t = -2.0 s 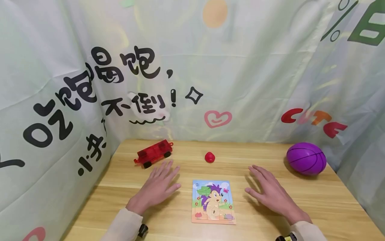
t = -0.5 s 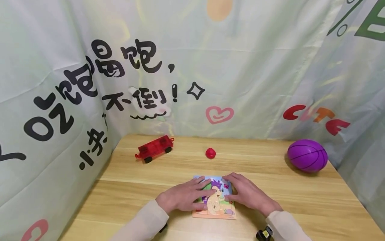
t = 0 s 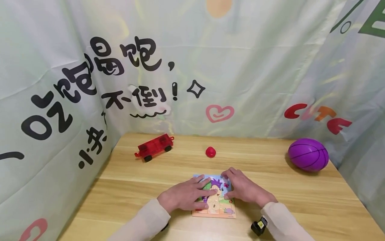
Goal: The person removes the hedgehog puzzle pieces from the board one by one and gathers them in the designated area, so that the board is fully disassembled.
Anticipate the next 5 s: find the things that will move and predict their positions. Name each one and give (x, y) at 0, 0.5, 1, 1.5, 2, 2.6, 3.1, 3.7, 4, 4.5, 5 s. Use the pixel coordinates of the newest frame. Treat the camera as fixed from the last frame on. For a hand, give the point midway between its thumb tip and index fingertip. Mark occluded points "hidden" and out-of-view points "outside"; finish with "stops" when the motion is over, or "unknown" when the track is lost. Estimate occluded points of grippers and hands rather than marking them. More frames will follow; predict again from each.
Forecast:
puzzle piece with pink butterfly: (226, 183) (226, 183) (226, 184) (225, 183) (228, 179) (261, 180) (279, 181) stops
right hand: (225, 188) (226, 188) (225, 189) (225, 184) (233, 176) (265, 176) (283, 177) (283, 178) (283, 177) (258, 173) (224, 181)

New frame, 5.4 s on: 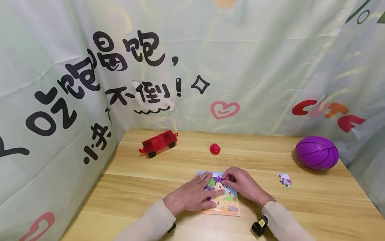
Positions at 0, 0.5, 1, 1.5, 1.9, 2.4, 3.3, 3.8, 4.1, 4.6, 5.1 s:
puzzle piece with purple spikes: (217, 179) (217, 179) (217, 178) (225, 176) (241, 176) (260, 177) (269, 179) stops
right hand: (226, 182) (225, 181) (226, 181) (235, 179) (252, 178) (273, 180) (282, 179) (281, 180) (280, 181) (279, 181) (276, 177)

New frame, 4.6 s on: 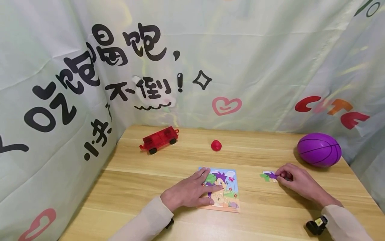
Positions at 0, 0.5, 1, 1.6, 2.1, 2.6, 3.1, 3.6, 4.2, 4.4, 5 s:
puzzle piece with blue sky and green tree: hidden hidden (205, 175) (205, 175) (205, 175) (205, 175) (208, 174) (231, 171) (248, 174) stops
right hand: (281, 178) (278, 174) (242, 174) (215, 175) (213, 174) (213, 174) (216, 170) (238, 168) (255, 171) stops

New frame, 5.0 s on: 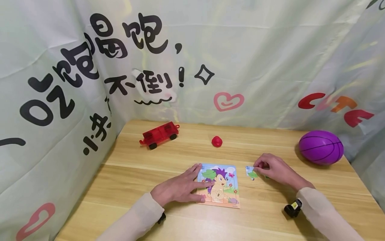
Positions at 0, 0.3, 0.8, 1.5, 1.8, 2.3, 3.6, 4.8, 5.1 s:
puzzle piece with red flower: (230, 184) (230, 184) (230, 184) (230, 184) (230, 184) (230, 184) (236, 182) (293, 193) (296, 194)
right hand: (258, 169) (258, 170) (253, 171) (236, 186) (236, 186) (235, 185) (245, 179) (304, 190) (304, 188)

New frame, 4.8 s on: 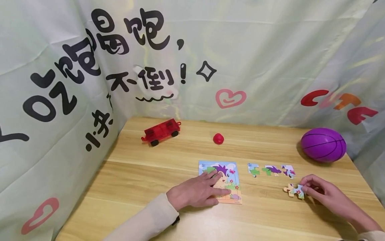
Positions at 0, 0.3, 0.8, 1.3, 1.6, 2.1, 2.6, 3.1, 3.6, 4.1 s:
right hand: (306, 188) (306, 186) (302, 188) (301, 187) (302, 186) (301, 183) (264, 178) (230, 178) (225, 178) (225, 178)

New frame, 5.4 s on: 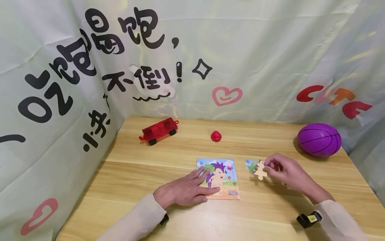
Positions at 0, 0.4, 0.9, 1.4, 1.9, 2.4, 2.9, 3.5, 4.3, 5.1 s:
puzzle piece with beige hedgehog body: (260, 170) (272, 181) stops
right hand: (269, 169) (281, 178) (281, 181) (282, 180) (282, 181) (283, 180) (282, 180) (282, 180) (281, 179) (227, 177)

